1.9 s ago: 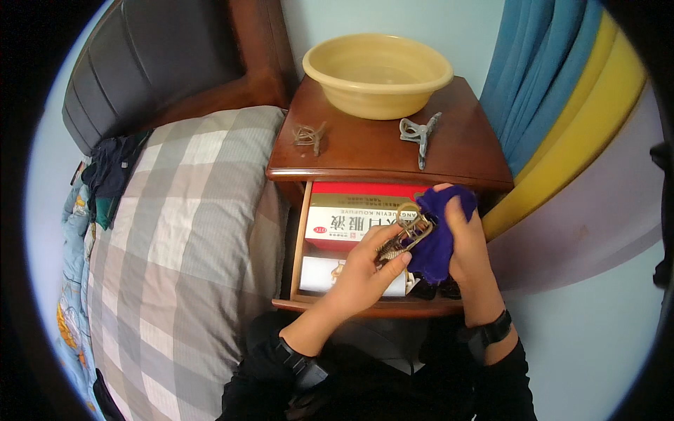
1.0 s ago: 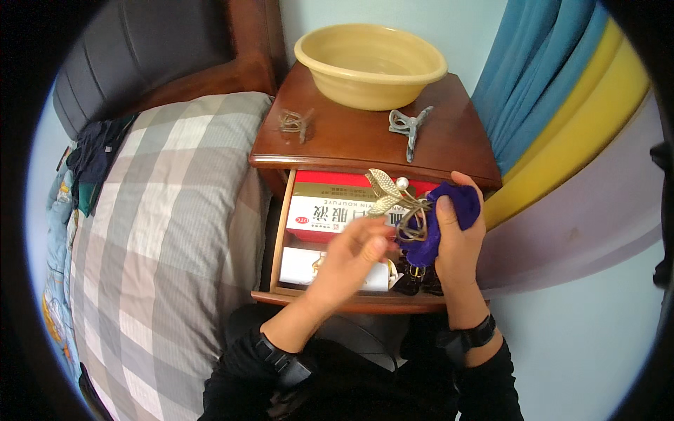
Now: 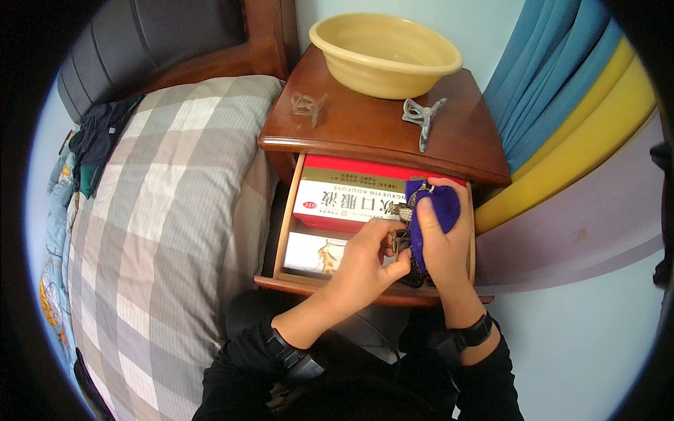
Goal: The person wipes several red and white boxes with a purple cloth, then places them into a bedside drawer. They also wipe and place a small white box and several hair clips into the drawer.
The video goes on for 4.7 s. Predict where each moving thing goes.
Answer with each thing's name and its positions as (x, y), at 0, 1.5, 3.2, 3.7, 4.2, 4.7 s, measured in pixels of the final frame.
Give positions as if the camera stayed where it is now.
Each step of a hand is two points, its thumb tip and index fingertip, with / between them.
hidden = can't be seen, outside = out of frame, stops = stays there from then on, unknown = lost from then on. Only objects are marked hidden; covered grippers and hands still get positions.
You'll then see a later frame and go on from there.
purple cloth: (434, 214) (418, 237) (428, 230) (503, 222) (494, 226) (489, 226)
gold leaf hair clip: (402, 224) (383, 248) (391, 215) (383, 212) (383, 233) (385, 232)
left hand: (405, 251)/(401, 228) (391, 253)/(384, 228) (390, 232)/(383, 205) (376, 234)/(373, 200) (376, 246)/(390, 224) (380, 242)/(391, 221)
right hand: (419, 204)/(432, 184) (400, 235)/(408, 210) (431, 190)/(429, 189) (535, 194)/(525, 188) (519, 198)/(514, 191) (509, 196)/(507, 190)

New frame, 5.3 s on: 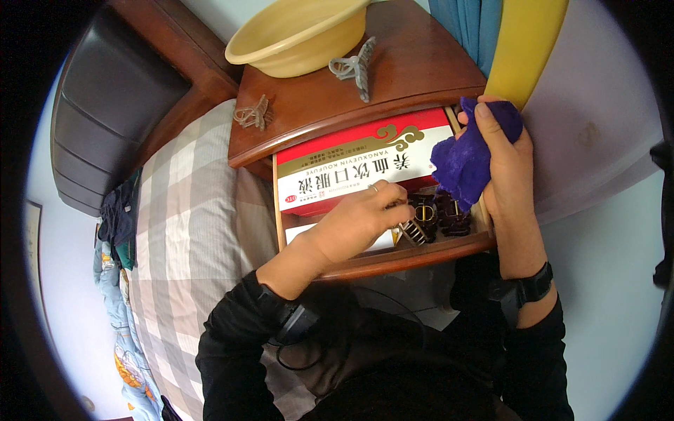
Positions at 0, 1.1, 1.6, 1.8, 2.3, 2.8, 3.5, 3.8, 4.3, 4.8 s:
purple cloth: (471, 153) (469, 154) (473, 153) (474, 154) (477, 155) (489, 149) (491, 150) (487, 150) (484, 153) (479, 155)
gold leaf hair clip: (409, 226) (418, 229) (412, 233) (406, 233) (406, 229) (441, 208) (433, 226) (432, 227) (431, 229) (438, 230)
left hand: (386, 222)/(407, 216) (404, 225)/(415, 219) (394, 222)/(415, 214) (396, 220)/(417, 211) (393, 221)/(416, 205) (422, 231)/(423, 191) (457, 219)/(436, 200) (456, 216)/(433, 198) (455, 222)/(436, 199) (464, 231)/(446, 201)
right hand: (479, 106)/(479, 100) (474, 106)/(475, 102) (478, 104)/(479, 97) (480, 106)/(479, 98) (482, 105)/(481, 98) (502, 98)/(500, 93) (502, 101)/(501, 97) (497, 102)/(497, 98) (494, 105)/(494, 99) (488, 111)/(487, 105)

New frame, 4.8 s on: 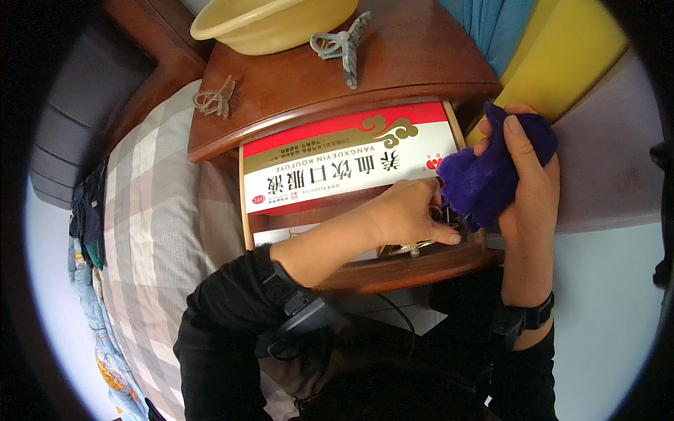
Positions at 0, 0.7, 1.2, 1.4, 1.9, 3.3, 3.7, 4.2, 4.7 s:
purple cloth: (489, 168) (487, 171) (490, 167) (508, 167) (504, 164) (403, 149) (350, 160) (335, 163) (325, 174)
gold leaf hair clip: (427, 241) (439, 228) (430, 235) (424, 222) (431, 230) (403, 247) stops
gray-blue claw hair clip: (343, 45) (343, 45) (343, 45) (343, 45) (343, 45) (358, 229) (315, 226) (297, 220) (308, 233)
left hand: (456, 245)/(436, 207) (447, 254)/(436, 212) (408, 249)/(423, 218) (404, 226)/(414, 203) (409, 236)/(410, 223) (386, 251)/(343, 164) (294, 201)/(341, 187) (337, 235)/(286, 185) (329, 235)/(287, 213)
right hand: (507, 119)/(504, 109) (507, 116)/(502, 108) (514, 112)/(507, 104) (543, 109)/(527, 100) (537, 108)/(523, 102) (370, 131)/(387, 113) (318, 157)/(328, 124) (315, 166)/(329, 114) (301, 187)/(304, 138)

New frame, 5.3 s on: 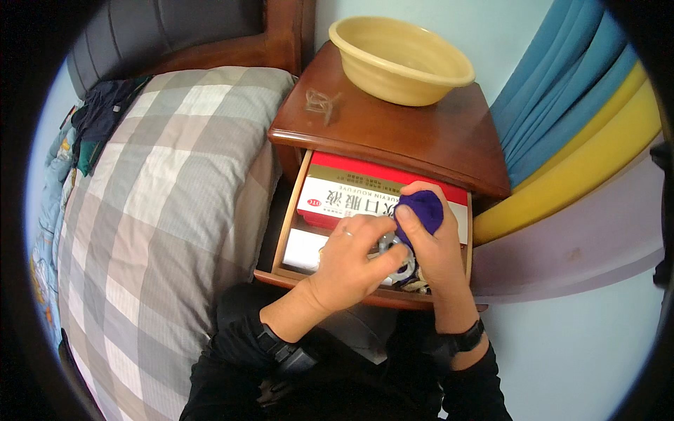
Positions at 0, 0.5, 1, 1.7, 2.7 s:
purple cloth: (420, 214) (438, 222) (418, 225) (429, 227) (433, 221)
gray-blue claw hair clip: (396, 258) (391, 222) (386, 225) (391, 226) (409, 239)
left hand: (387, 260)/(398, 246) (396, 241)/(385, 200) (397, 243)/(377, 195) (398, 235)/(390, 202) (395, 265)/(399, 210)
right hand: (399, 207)/(405, 196) (464, 181)/(453, 179) (401, 215)/(414, 194) (417, 206)/(424, 199) (455, 186)/(433, 188)

